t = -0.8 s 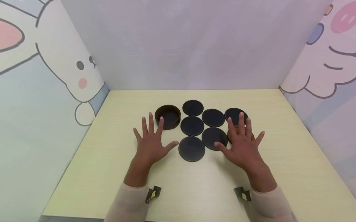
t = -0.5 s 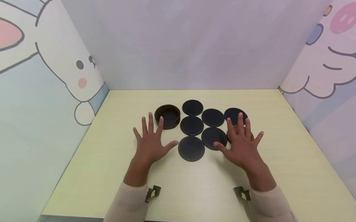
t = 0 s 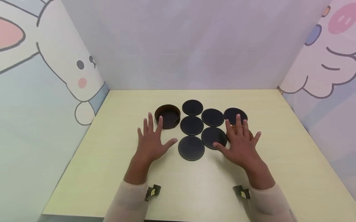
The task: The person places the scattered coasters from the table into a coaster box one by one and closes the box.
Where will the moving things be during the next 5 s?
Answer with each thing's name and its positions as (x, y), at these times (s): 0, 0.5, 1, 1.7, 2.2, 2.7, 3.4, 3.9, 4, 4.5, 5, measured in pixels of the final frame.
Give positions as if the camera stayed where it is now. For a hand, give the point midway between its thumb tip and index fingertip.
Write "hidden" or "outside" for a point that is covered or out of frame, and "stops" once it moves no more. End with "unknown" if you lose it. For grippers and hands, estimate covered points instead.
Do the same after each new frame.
round black coaster: (191, 148) (191, 148) (191, 148) (191, 148) (191, 148) (191, 148) (189, 149) (188, 149) (188, 150) (187, 150) (183, 146)
left hand: (167, 128) (163, 128) (159, 131) (158, 119) stops

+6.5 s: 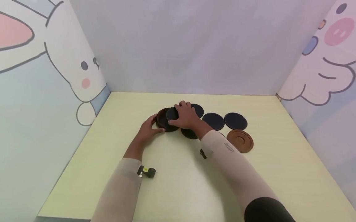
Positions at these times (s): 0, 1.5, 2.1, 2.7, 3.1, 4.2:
round black coaster: (175, 115) (167, 118) (166, 118) (169, 121) stops
right hand: (171, 113) (162, 115) (162, 115) (168, 108) (179, 105) (185, 121)

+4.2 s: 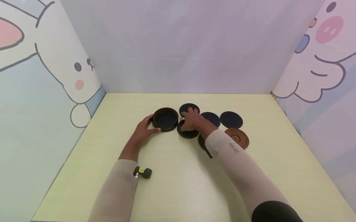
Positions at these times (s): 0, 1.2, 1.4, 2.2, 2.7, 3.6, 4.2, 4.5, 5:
round black coaster: (188, 130) (188, 129) (188, 129) (188, 125) (188, 122) (183, 110) (172, 112) (168, 115) (163, 117)
right hand: (181, 120) (179, 127) (179, 126) (181, 122) (181, 119) (178, 107) (167, 108) (163, 110) (159, 114)

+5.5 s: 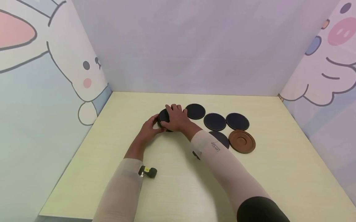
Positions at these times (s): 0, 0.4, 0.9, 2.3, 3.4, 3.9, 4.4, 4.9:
round black coaster: (195, 112) (195, 112) (195, 112) (195, 112) (192, 110) (195, 104) (193, 102) (191, 103)
right hand: (163, 113) (163, 114) (166, 109) (190, 109) (190, 106) (193, 99) (190, 97) (185, 100)

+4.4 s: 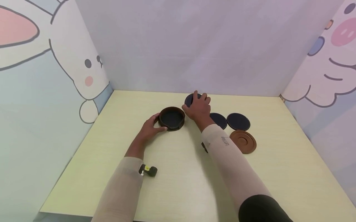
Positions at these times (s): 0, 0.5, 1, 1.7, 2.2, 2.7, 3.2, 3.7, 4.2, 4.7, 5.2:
round black coaster: (194, 102) (192, 103) (185, 107) (175, 112) (172, 115) (171, 116) stops
right hand: (191, 97) (186, 100) (178, 104) (168, 110) (167, 112) (166, 114) (166, 115) (164, 115) (168, 111) (174, 111) (187, 118)

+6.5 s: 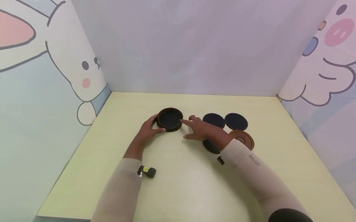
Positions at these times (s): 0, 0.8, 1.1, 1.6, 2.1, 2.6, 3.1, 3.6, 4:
round black coaster: (212, 145) (212, 145) (212, 145) (212, 145) (214, 143) (213, 143) (207, 138) (202, 132) (196, 129)
right hand: (182, 129) (197, 133) (202, 137) (204, 137) (204, 140) (204, 141) (202, 136) (199, 128) (194, 126)

